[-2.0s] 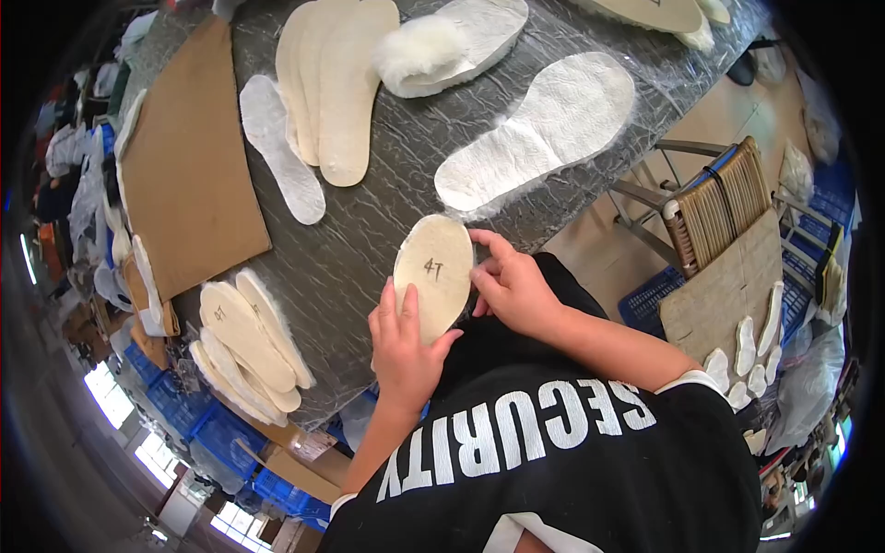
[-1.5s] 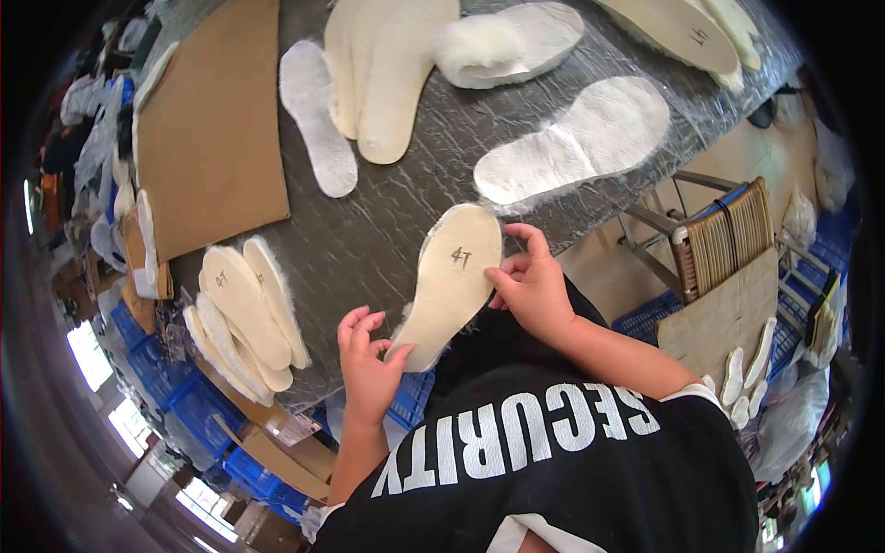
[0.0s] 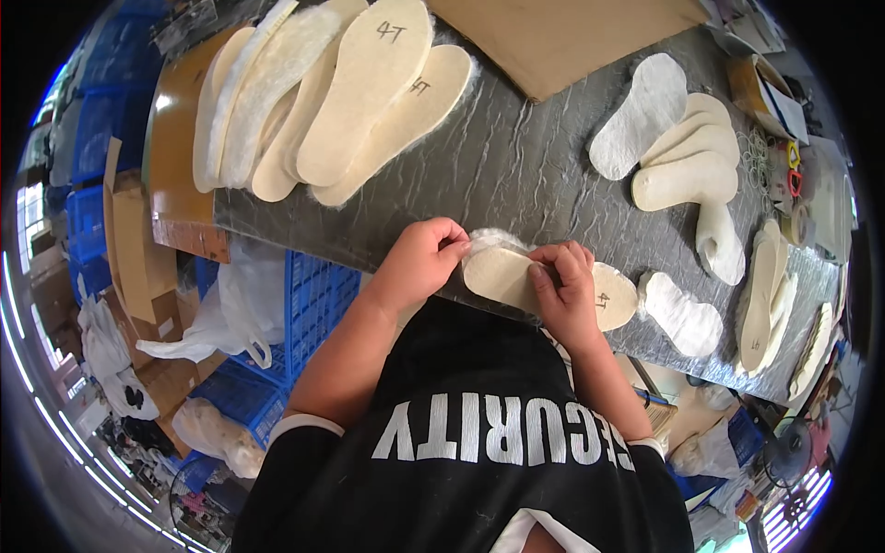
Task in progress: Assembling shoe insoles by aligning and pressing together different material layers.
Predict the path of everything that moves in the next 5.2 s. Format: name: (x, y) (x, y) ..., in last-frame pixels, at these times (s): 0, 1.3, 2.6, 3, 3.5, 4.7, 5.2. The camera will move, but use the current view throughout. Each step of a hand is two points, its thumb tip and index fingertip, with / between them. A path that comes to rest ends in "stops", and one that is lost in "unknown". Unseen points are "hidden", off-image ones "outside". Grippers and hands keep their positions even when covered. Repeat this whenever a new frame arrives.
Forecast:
beige insole marked 4T with white fur layer: (539, 283) (514, 245) (499, 323) (505, 344) (516, 355) (493, 278) (523, 239)
left hand: (464, 246)/(462, 251) (458, 180)/(461, 192) (473, 369)/(484, 251) (486, 378)/(497, 327) (480, 408)/(499, 330) (454, 252)/(443, 238) (496, 232)/(477, 172)
right hand: (532, 270)/(533, 261) (519, 297)/(531, 200) (561, 359)/(512, 321) (574, 360)/(522, 322) (566, 352)/(522, 319) (483, 274)/(487, 238) (518, 229)/(534, 212)

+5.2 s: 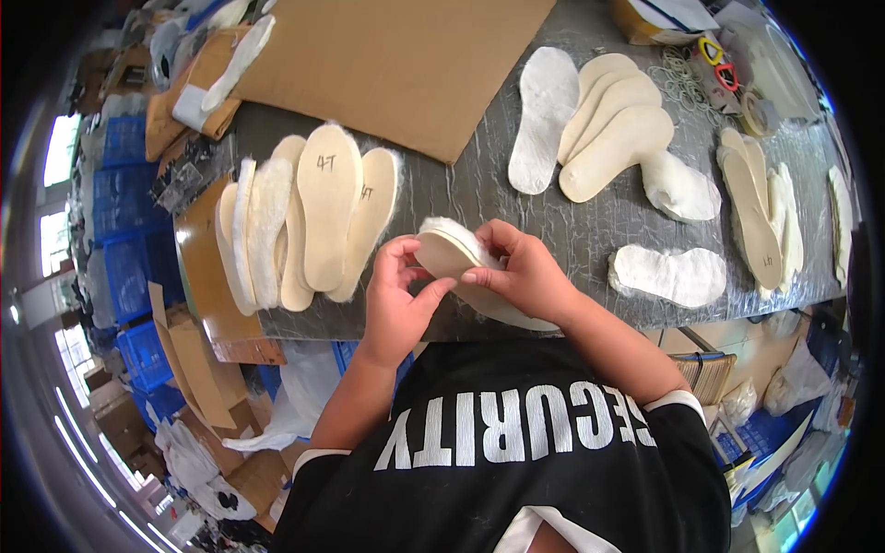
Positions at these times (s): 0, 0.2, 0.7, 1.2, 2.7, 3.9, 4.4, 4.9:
beige insole marked 4T with white fur layer: (473, 279) (495, 281) (499, 291) (474, 288) (505, 269) (555, 324) (557, 335) (552, 322)
left hand: (450, 282)/(418, 246) (454, 269)/(435, 236) (467, 275)/(471, 255) (455, 273)/(447, 264) (489, 313)/(481, 312) (551, 341)/(559, 334) (551, 329)/(556, 327) (545, 321)/(551, 315)
right hand: (465, 274)/(477, 254) (487, 243)/(484, 247) (476, 245)/(477, 261) (455, 252)/(464, 259) (522, 320)/(516, 276) (555, 374)/(540, 306) (554, 374)/(539, 308) (559, 341)/(542, 310)

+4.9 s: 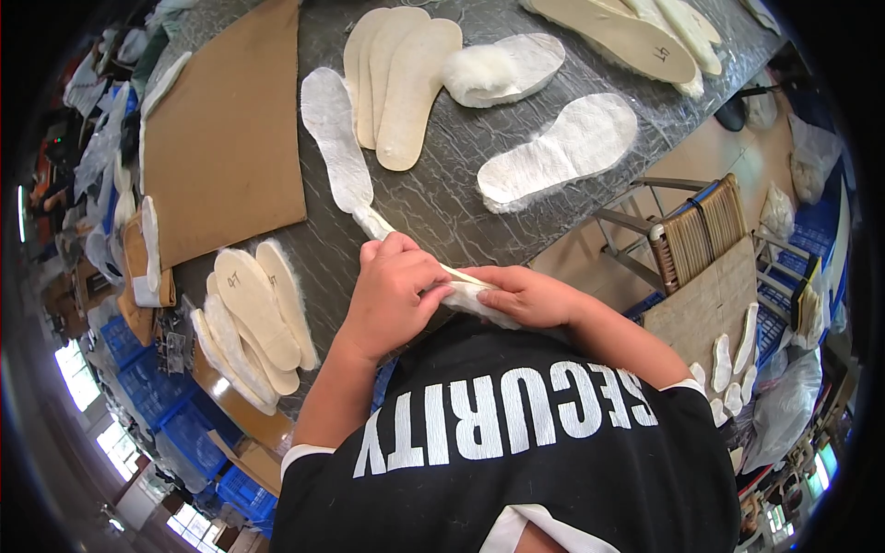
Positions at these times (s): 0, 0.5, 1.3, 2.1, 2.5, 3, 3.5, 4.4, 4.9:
beige insole marked 4T with white fur layer: (456, 286) (471, 290) (457, 292) (462, 304) (460, 304) (457, 307) (460, 306) (451, 305) (454, 300)
left hand: (444, 291)/(442, 283) (458, 287)/(456, 283) (442, 289)/(442, 286) (443, 303)/(443, 301) (445, 307)/(442, 304) (436, 310)/(433, 312) (438, 303)/(437, 306) (424, 305)/(418, 308) (423, 309)/(414, 289)
right hand: (479, 297)/(450, 279) (480, 300)/(464, 283) (487, 308)/(473, 289) (486, 316)/(486, 305) (471, 317)/(481, 305) (473, 316)/(485, 308) (476, 313)/(487, 305) (463, 308)/(473, 301) (467, 298)/(469, 292)

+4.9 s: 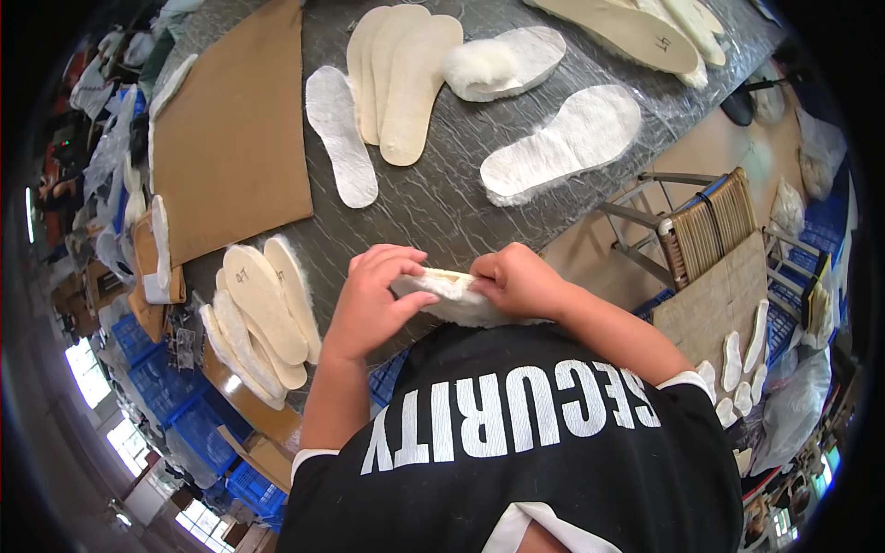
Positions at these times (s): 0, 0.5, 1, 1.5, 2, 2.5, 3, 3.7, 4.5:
beige insole marked 4T with white fur layer: (458, 294) (462, 292) (467, 271) (460, 275) (449, 285) (450, 294) (456, 276) (445, 273) (464, 277)
left hand: (426, 304)/(418, 283) (436, 299)/(436, 291) (458, 296)/(453, 288) (414, 271)/(403, 253) (401, 270)/(391, 271) (412, 275)/(403, 276) (422, 275)/(395, 228) (409, 256)/(384, 236) (441, 297)/(448, 290)
right hand: (471, 292)/(474, 286) (475, 283)/(480, 279) (476, 253)/(486, 255) (465, 258)/(469, 256) (458, 274)/(459, 268) (450, 283)/(450, 279) (447, 252)/(450, 254) (449, 269)/(450, 260) (428, 244)/(439, 245)

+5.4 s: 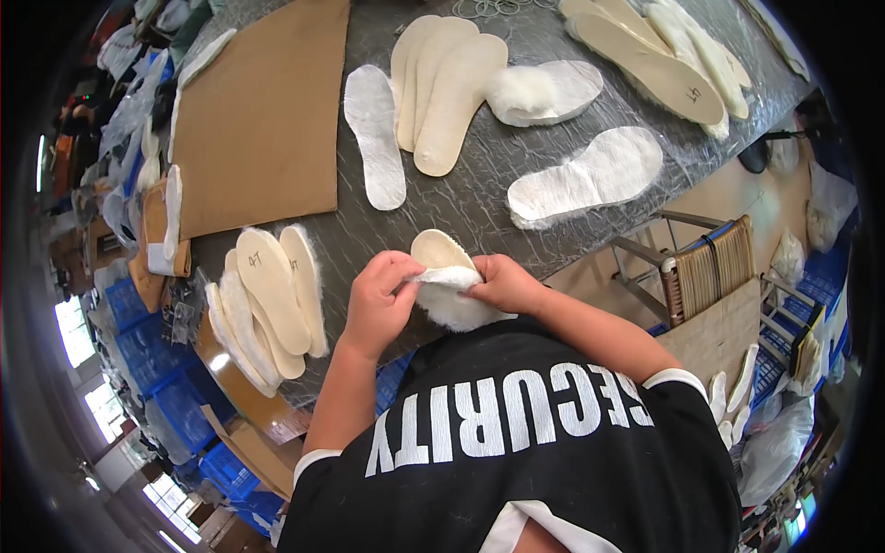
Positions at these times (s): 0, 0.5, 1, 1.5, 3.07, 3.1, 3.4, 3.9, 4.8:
beige insole marked 4T with white fur layer: (454, 286) (445, 286) (443, 283) (448, 279) (445, 272) (445, 273) (435, 272) (447, 270) (447, 267)
left hand: (415, 283)/(417, 270) (413, 274)/(414, 247) (422, 246)/(428, 243) (415, 235)/(424, 228) (412, 318)/(415, 298) (412, 320)/(413, 301) (430, 309)/(416, 277) (431, 298)/(430, 273) (432, 278)/(427, 272)
right hand: (458, 300)/(445, 286) (452, 279)/(448, 246) (469, 288)/(468, 279) (466, 273)/(462, 253) (488, 253)/(485, 217) (488, 259)/(485, 228) (471, 277)/(465, 256) (476, 254)/(469, 245) (459, 275)/(456, 244)

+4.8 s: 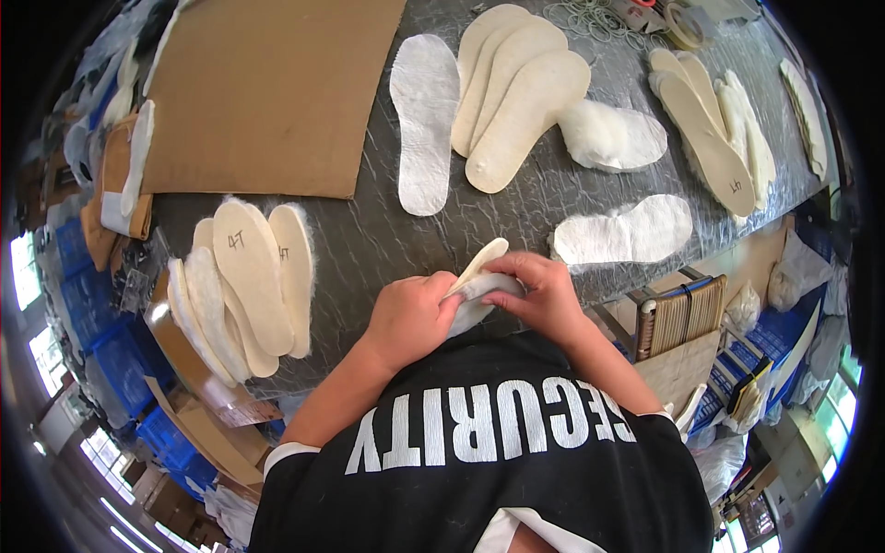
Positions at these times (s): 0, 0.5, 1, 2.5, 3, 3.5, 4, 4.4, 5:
beige insole marked 4T with white fur layer: (474, 292) (474, 309) (472, 316) (440, 299) (441, 361) (485, 354) (460, 315) (452, 276) (458, 283)
left hand: (455, 300)/(449, 292) (451, 319)/(453, 304) (461, 325)/(460, 310) (375, 311)/(394, 263) (438, 370)/(438, 348) (412, 406)/(406, 415) (455, 404)/(448, 414) (423, 318)/(422, 299) (455, 318)/(454, 292)
right hand: (486, 304)/(489, 271) (500, 290)/(501, 278) (493, 304)/(500, 297) (463, 337)/(501, 310) (481, 353)/(507, 352) (489, 392)/(508, 392) (500, 353)/(489, 350) (468, 331)/(477, 332) (488, 323)/(487, 331)

